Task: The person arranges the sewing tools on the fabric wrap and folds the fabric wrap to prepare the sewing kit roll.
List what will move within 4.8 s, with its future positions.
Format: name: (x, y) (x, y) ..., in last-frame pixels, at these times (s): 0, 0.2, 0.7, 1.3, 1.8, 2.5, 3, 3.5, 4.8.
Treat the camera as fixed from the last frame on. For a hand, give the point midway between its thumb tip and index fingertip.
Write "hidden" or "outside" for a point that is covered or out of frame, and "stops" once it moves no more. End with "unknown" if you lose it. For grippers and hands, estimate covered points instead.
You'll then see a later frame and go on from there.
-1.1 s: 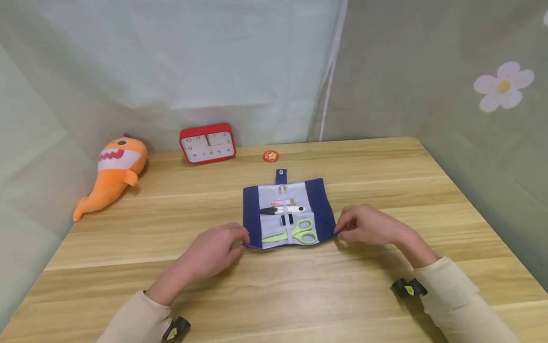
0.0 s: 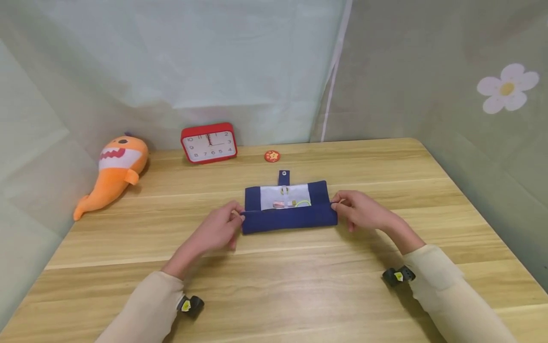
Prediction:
navy fabric sewing kit roll: (289, 209) (288, 208) (288, 208) (288, 208) (288, 208) (287, 205) (287, 199) (287, 191) hidden
left hand: (235, 218) (236, 216) (236, 215) (241, 223) (242, 227) (242, 221) (239, 205) (238, 189) unknown
right hand: (324, 209) (323, 208) (320, 207) (320, 215) (319, 223) (319, 216) (318, 199) (311, 178) unknown

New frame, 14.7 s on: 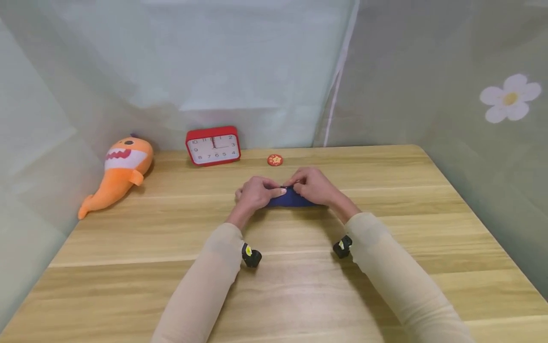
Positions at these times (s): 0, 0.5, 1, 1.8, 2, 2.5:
left hand: (273, 190) (255, 184) (243, 184) stops
right hand: (280, 185) (304, 174) (316, 188) stops

